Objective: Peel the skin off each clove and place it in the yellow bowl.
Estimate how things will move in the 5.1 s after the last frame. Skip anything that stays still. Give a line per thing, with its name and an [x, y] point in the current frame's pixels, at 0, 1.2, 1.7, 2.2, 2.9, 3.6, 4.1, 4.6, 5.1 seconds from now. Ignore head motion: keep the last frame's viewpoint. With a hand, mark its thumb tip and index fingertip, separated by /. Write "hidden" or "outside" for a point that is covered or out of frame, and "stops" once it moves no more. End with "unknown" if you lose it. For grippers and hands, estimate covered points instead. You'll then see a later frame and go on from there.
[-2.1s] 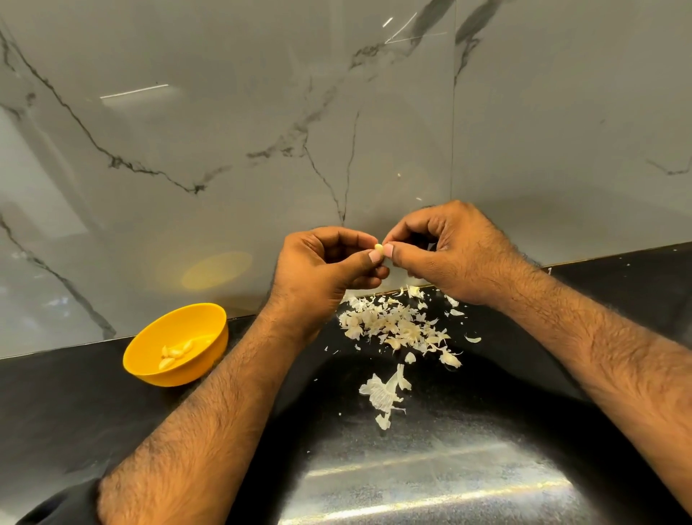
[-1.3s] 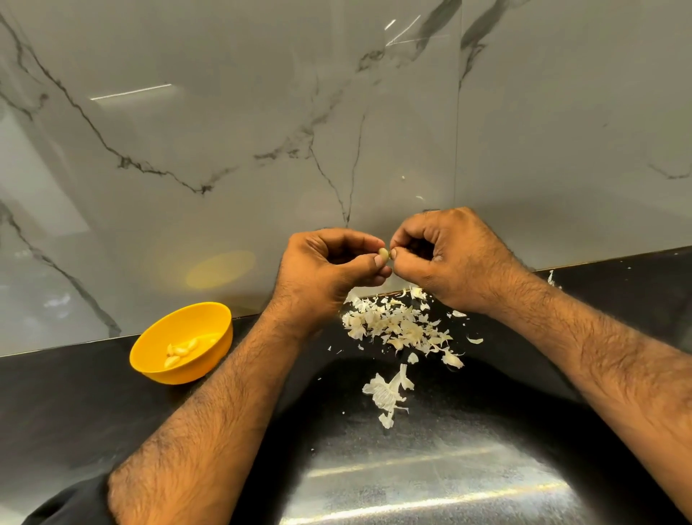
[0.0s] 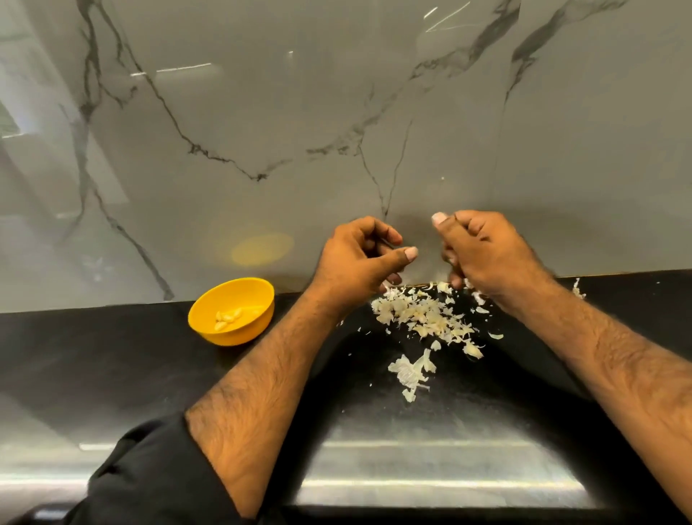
small pale garlic clove: hidden hidden hidden hidden hidden [375, 289] [396, 293] [383, 281] [383, 282]
pile of garlic skins: [424, 314] [424, 314] [424, 314] [412, 314] [424, 310] [397, 302] [422, 310] stops
left hand: [410, 254]/[394, 245] [261, 246]/[249, 250] [382, 313]/[387, 298] [391, 313]/[397, 292] [409, 321]/[402, 310] [371, 295]/[374, 287] [393, 296]/[392, 293] [385, 283]/[381, 278] [385, 284]/[378, 277]
right hand: [434, 218]/[443, 249] [366, 271]/[361, 254] [433, 321]/[431, 304] [419, 333]/[412, 309] [432, 311]/[422, 293] [413, 405]/[394, 353] [467, 369]/[450, 330] [467, 305]/[465, 299] [452, 318]/[447, 319]

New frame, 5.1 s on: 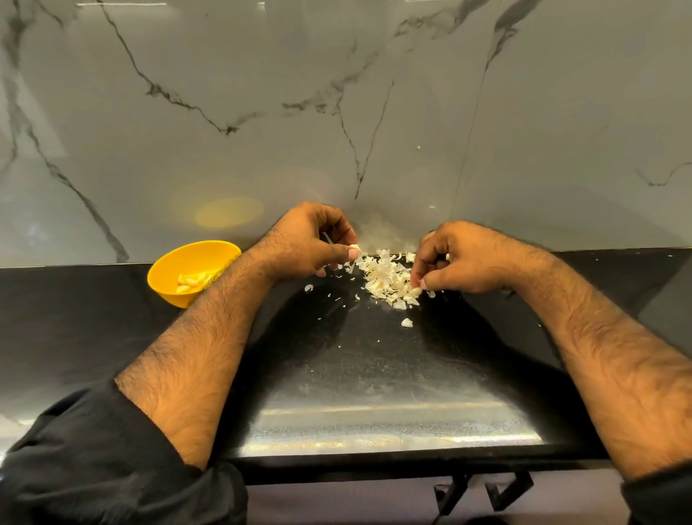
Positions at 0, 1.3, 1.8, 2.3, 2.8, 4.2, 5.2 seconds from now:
small pale garlic clove: [355, 249] [348, 243] [344, 230] [348, 239] [349, 243] [357, 246] [376, 256]
left hand: [356, 251]/[350, 244] [347, 247]/[344, 239] [343, 235]/[340, 228] [347, 244]/[344, 236] [349, 247]/[346, 240] [355, 249]/[354, 243] [373, 260]/[373, 254]
right hand: [420, 285]/[415, 286] [372, 280]/[369, 272] [361, 303]/[355, 292] [373, 288]/[369, 275] [382, 291]/[387, 242] [432, 328]/[434, 302] [472, 254]/[461, 248]

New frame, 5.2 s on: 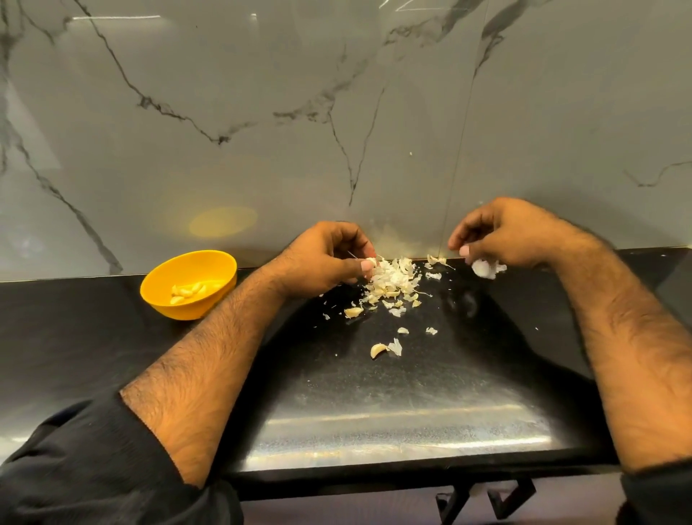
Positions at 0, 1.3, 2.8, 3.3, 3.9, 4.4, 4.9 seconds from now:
small pale garlic clove: [371, 262] [363, 250] [390, 244] [395, 231] [403, 213] [375, 222] [375, 224]
left hand: [368, 266]/[368, 260] [355, 253]/[352, 245] [374, 245]/[363, 218] [377, 244]/[373, 233] [369, 233]/[369, 226] [365, 228]/[365, 227] [362, 229]/[365, 233]
right hand: [466, 258]/[455, 253] [396, 299]/[395, 291] [393, 251]/[392, 239] [438, 286]/[440, 280] [415, 220]/[401, 212] [386, 225]/[383, 219] [386, 229]/[378, 223]

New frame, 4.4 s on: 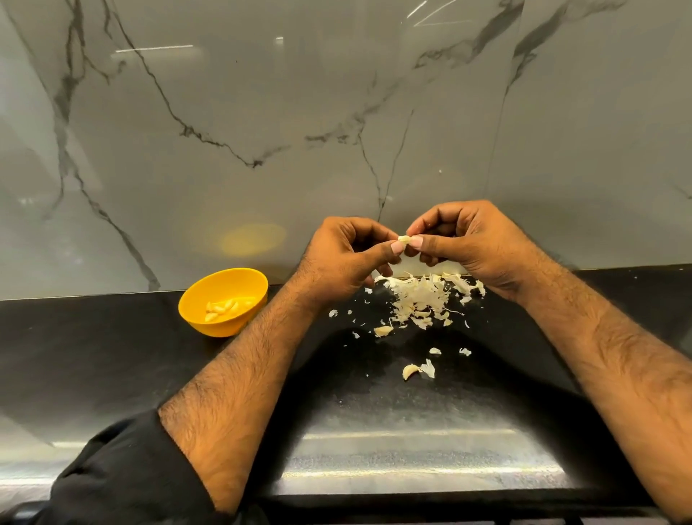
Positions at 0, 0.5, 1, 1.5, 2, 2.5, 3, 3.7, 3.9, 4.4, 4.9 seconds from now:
small pale garlic clove: [404, 240] [405, 242] [429, 212] [407, 230] [406, 235] [404, 238] [391, 226] [406, 244] [404, 242] [399, 242] [406, 244]
left hand: [395, 246]/[394, 245] [391, 247]/[394, 251] [387, 255]/[380, 261] [396, 244]/[396, 237] [399, 246]/[395, 236] [395, 247]/[395, 238] [384, 236]/[388, 230] [399, 250]/[395, 239] [392, 242]/[392, 242] [384, 239]/[385, 233] [392, 242]/[391, 233]
right hand: [416, 243]/[412, 237] [416, 248]/[407, 241] [434, 228]/[421, 219] [417, 242]/[413, 241] [416, 236]/[411, 242] [414, 242]/[407, 247] [416, 249]/[423, 247] [413, 239]/[414, 247] [414, 240]/[414, 250] [420, 248]/[416, 248] [415, 243]/[414, 248]

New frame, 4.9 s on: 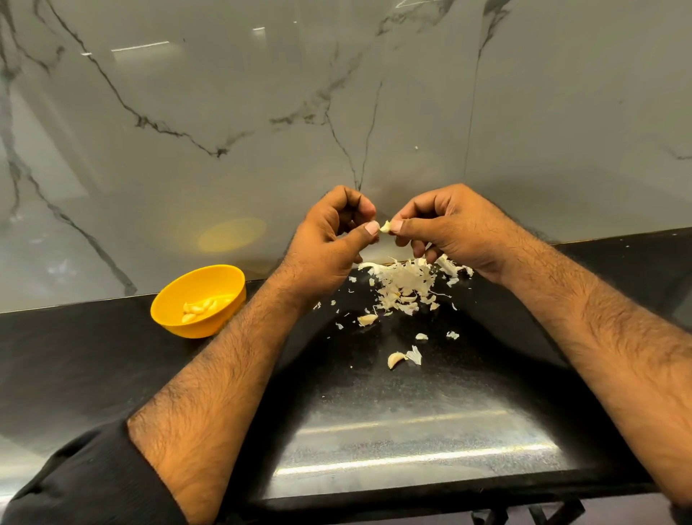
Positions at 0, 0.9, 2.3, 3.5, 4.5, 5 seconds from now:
left hand: [371, 226]/[368, 216] [379, 232]/[376, 232] [368, 233]/[369, 239] [368, 233]/[378, 234] stops
right hand: [395, 225]/[395, 231] [399, 224]/[394, 231] [387, 227]/[385, 227] [393, 221]/[385, 215] stops

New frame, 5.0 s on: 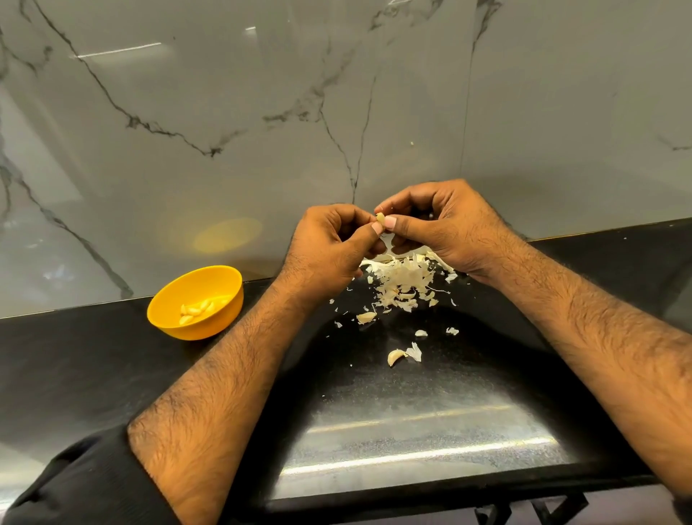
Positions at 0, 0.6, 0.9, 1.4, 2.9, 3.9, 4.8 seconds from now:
left hand: [373, 226]/[377, 230] [377, 226]/[378, 233] [371, 227]/[376, 234] [371, 223]/[375, 230] [368, 229]/[368, 233] [374, 224]/[369, 213] [381, 220]/[379, 219]
right hand: [391, 222]/[383, 214] [388, 227]/[387, 228] [392, 220]/[387, 224] [384, 220]/[383, 228] [379, 224]/[373, 227] [387, 214]/[383, 217] [389, 222]/[386, 225]

